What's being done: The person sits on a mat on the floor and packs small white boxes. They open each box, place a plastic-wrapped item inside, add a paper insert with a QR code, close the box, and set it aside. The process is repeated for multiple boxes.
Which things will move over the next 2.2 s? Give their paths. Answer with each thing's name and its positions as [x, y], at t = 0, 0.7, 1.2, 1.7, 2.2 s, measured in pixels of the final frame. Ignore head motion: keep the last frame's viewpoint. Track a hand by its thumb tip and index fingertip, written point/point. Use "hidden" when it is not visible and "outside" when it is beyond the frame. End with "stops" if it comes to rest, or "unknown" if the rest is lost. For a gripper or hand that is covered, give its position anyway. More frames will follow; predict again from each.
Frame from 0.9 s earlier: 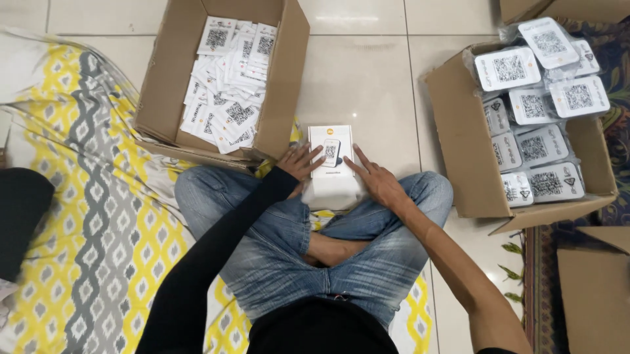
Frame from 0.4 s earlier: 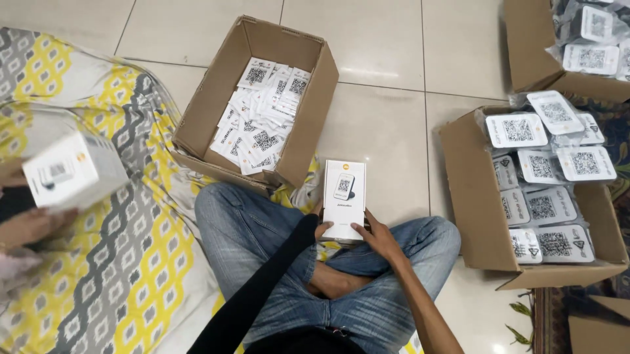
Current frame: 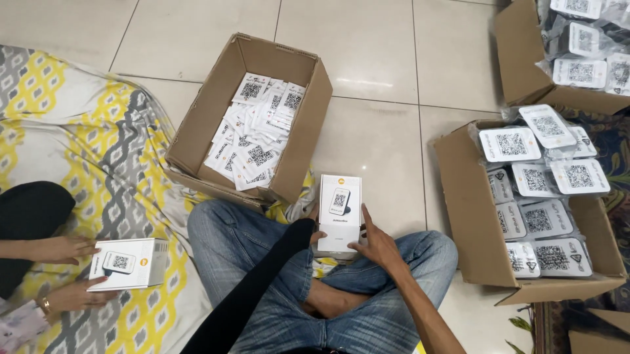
small white product box: [340, 208] [339, 212] [339, 214] [345, 200] [392, 23]
left hand: [323, 236]/[315, 202] [326, 231]/[323, 237] [329, 235]/[320, 239] [329, 228]/[334, 202] [348, 209]/[350, 186]
right hand: [350, 247]/[366, 203] [350, 249]/[352, 213] [351, 251]/[350, 216] [355, 231]/[351, 219] [353, 213]/[356, 182]

